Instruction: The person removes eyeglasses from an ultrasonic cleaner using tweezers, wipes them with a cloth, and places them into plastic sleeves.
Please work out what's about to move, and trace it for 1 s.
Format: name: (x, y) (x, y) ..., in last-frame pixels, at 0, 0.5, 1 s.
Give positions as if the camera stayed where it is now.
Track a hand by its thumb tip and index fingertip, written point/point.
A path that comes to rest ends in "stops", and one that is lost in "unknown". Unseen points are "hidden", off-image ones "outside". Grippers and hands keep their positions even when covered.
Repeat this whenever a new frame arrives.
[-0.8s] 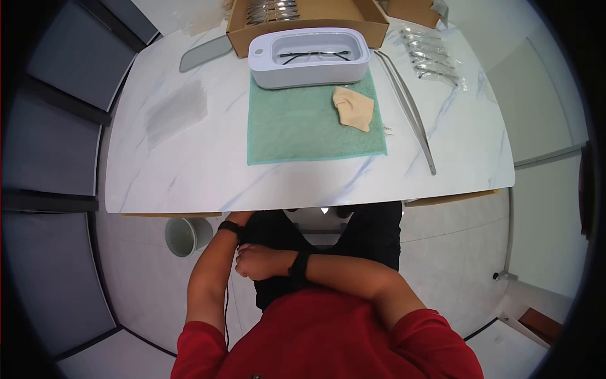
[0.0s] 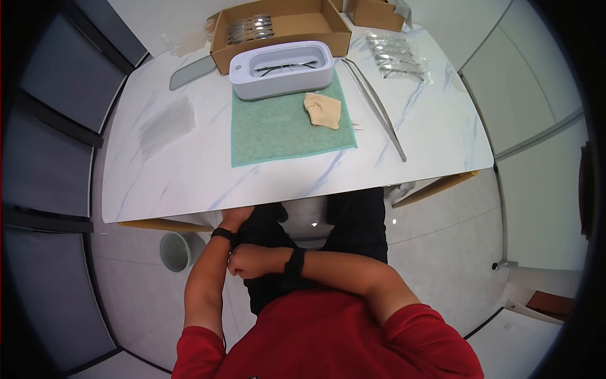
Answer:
left hand: (258, 197)/(248, 183) (258, 193)/(251, 182) (263, 190)/(259, 175)
right hand: (241, 273)/(239, 275) (277, 245)/(272, 241) (380, 122)/(382, 96)

